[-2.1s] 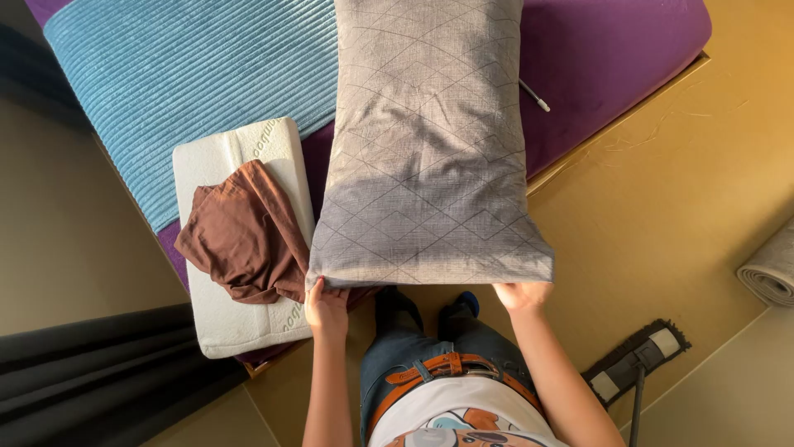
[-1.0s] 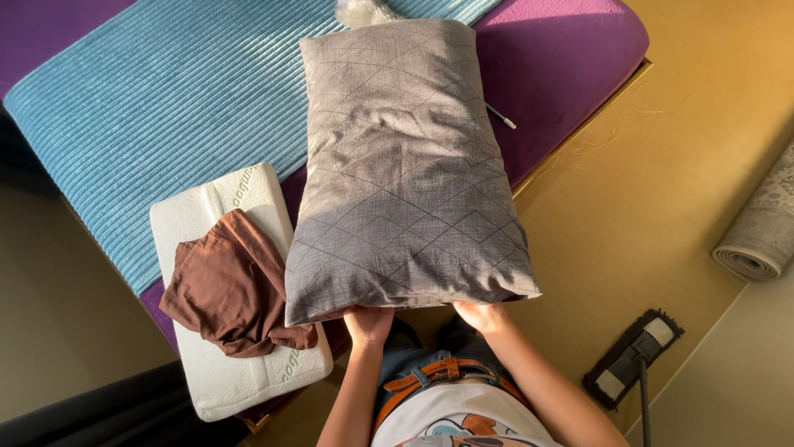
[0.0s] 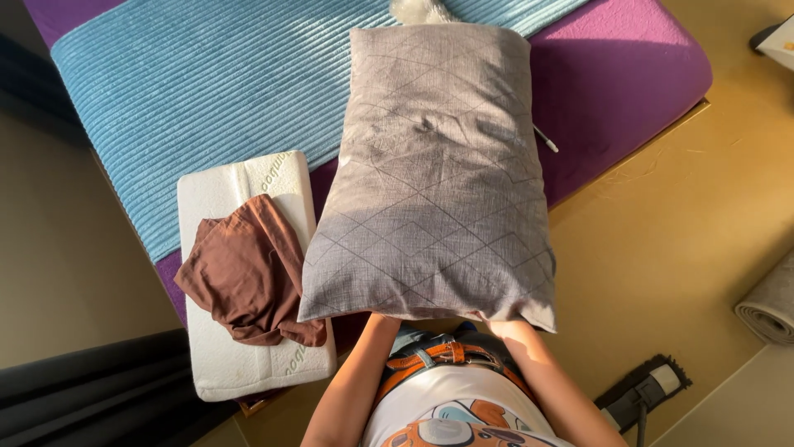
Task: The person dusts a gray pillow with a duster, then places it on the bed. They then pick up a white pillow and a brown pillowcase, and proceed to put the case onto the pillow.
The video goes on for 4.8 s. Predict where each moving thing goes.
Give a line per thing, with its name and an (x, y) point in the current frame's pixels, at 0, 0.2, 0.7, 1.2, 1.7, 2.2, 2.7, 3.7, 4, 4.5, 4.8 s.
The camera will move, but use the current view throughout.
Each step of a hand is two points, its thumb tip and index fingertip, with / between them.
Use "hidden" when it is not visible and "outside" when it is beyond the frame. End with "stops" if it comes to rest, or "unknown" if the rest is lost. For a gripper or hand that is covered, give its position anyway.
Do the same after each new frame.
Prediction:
gray diamond-pattern pillow: (434, 174) (435, 171) (443, 178) (428, 193) (425, 187) (424, 160) (397, 129) (408, 116) (402, 128) (396, 132) (399, 145)
white fluffy duster: (542, 137) (542, 137) (542, 137) (542, 137) (542, 137) (542, 137) (542, 137) (541, 21) outside (570, 22) (461, 35)
left hand: (367, 263)/(387, 252) (365, 268)/(384, 256) (348, 328)/(363, 314) (324, 331)/(331, 321) (356, 345)/(370, 339) (351, 300)/(371, 294) (356, 263)/(348, 272) (409, 260)/(412, 259) (409, 265)/(411, 263) (414, 273)/(417, 275) (416, 273)/(421, 276)
right hand: (480, 296)/(484, 285) (489, 292)/(489, 284) (502, 304)/(492, 300) (547, 353)/(537, 346) (538, 238)/(532, 236) (485, 169)/(485, 163) (486, 174)/(486, 169) (567, 90)/(567, 96) (579, 118)/(568, 117) (608, 91)/(601, 98) (538, 129)/(537, 132)

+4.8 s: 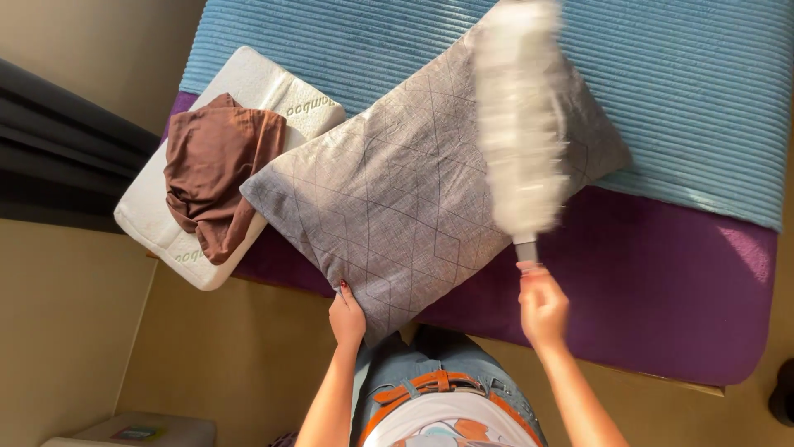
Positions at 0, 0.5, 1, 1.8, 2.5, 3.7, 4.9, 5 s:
gray diamond-pattern pillow: (432, 180) (431, 171) (432, 178) (422, 178) (439, 162) (451, 164) (446, 174) (441, 174)
white fluffy duster: (524, 155) (659, 138) (453, 136) (621, 122) (360, 212) (391, 147) (354, 392) (292, 413)
left hand: (345, 285)/(351, 289) (347, 286)/(355, 301) (312, 246)/(312, 260) (291, 256)/(292, 268) (293, 262)/(295, 273) (353, 322)/(372, 323) (322, 315)/(341, 306) (336, 300)/(346, 298)
right hand: (526, 280)/(523, 281) (644, 209)/(636, 208) (504, 237)/(501, 236) (584, 241)/(578, 231) (479, 247)/(470, 232) (435, 271)/(431, 255) (489, 384)/(484, 381) (484, 418)/(477, 402)

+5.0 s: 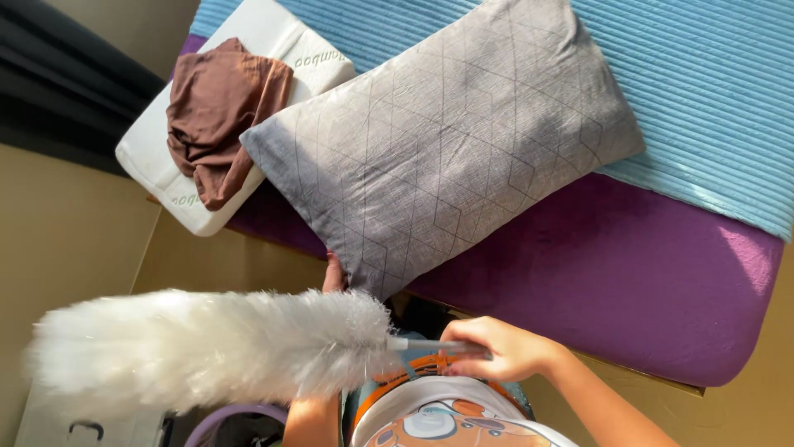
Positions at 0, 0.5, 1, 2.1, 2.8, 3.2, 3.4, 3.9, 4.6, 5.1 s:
gray diamond-pattern pillow: (447, 143) (446, 130) (424, 144) (450, 187) (469, 212) (487, 199) (491, 201) (481, 212) (480, 207) (479, 218)
white fluffy duster: (267, 345) (277, 283) (615, 200) (634, 206) (549, 42) (328, 202) (356, 240) (525, 218) (678, 309) (494, 196)
left hand: (327, 257)/(338, 258) (335, 213)/(345, 216) (314, 202)/(337, 206) (391, 234)/(416, 234) (280, 168)/(318, 163) (321, 211)/(326, 222) (310, 209)/(322, 218) (306, 224)/(319, 236) (307, 226)/(314, 243) (306, 232)/(315, 243)
right hand: (452, 372)/(448, 358) (367, 313)/(380, 303) (572, 246)/(562, 259) (566, 216)/(561, 196) (495, 103)/(505, 129) (384, 252)/(389, 246) (422, 275)/(419, 263) (500, 280)/(507, 280) (613, 345)/(616, 335) (529, 263)/(524, 251)

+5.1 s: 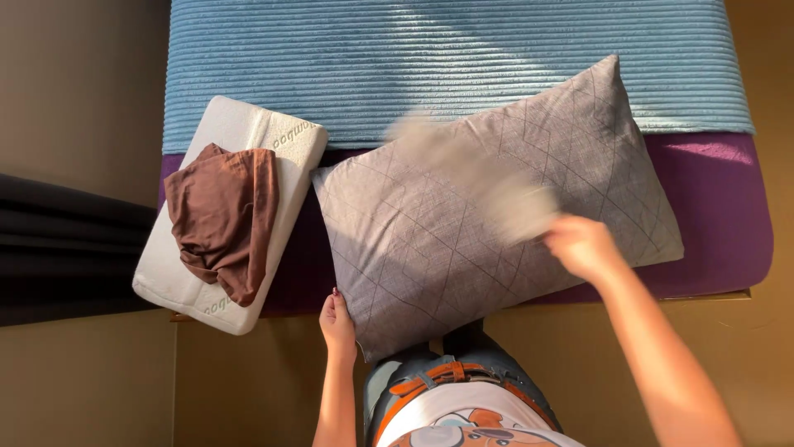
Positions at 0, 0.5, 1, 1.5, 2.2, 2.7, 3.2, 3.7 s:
gray diamond-pattern pillow: (490, 217) (501, 207) (486, 222) (490, 209) (485, 217) (479, 226) (502, 213) (509, 203)
white fluffy duster: (496, 192) (460, 203) (701, 343) (417, 362) (407, 348) (719, 278) (641, 217) (745, 138)
left hand: (336, 294)/(348, 301) (340, 288)/(353, 294) (344, 289)/(355, 293) (341, 347)/(336, 338) (344, 353)/(342, 360) (333, 268)/(329, 260) (428, 212)/(397, 190) (415, 216)/(388, 198)
right hand: (555, 240)/(545, 231) (504, 280)/(505, 274) (651, 363)/(653, 362) (493, 379)/(495, 365) (481, 353)/(488, 350) (658, 327)/(658, 330) (631, 287)/(625, 286) (707, 209)/(720, 198)

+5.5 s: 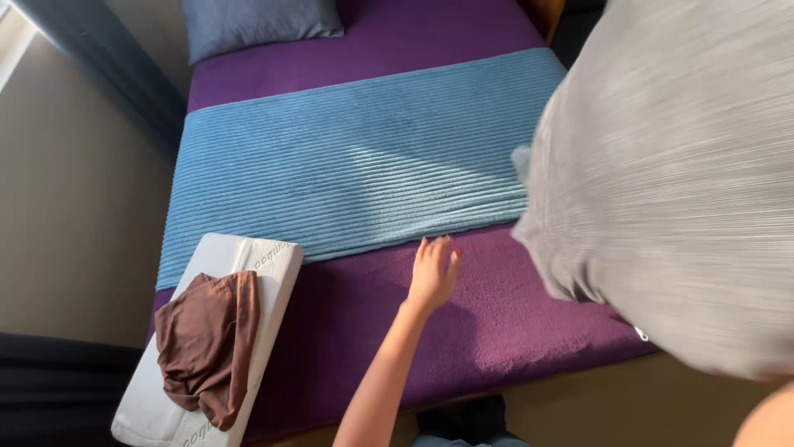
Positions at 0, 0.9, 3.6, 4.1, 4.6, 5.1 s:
gray diamond-pattern pillow: hidden (468, 299) (628, 318) (617, 305) (599, 337) (600, 351)
left hand: (456, 258)/(441, 238) (356, 375)/(350, 386) (417, 300)/(422, 321) (387, 296)/(395, 309) (389, 338)/(389, 350) (397, 336)/(401, 351)

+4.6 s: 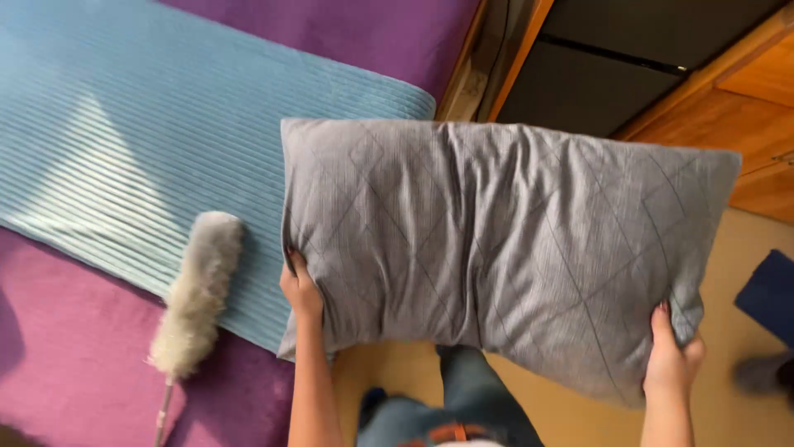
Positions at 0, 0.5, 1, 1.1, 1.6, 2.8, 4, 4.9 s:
gray diamond-pattern pillow: (496, 248) (496, 262) (490, 292) (476, 265) outside outside outside outside
left hand: (293, 262)/(302, 269) (299, 261)/(312, 270) (270, 280)/(289, 290) (261, 274)/(280, 283) outside/(291, 11) outside outside outside
right hand: (661, 322)/(664, 319) (679, 313)/(680, 310) (717, 370)/(725, 365) (702, 312)/(707, 309) outside outside outside outside

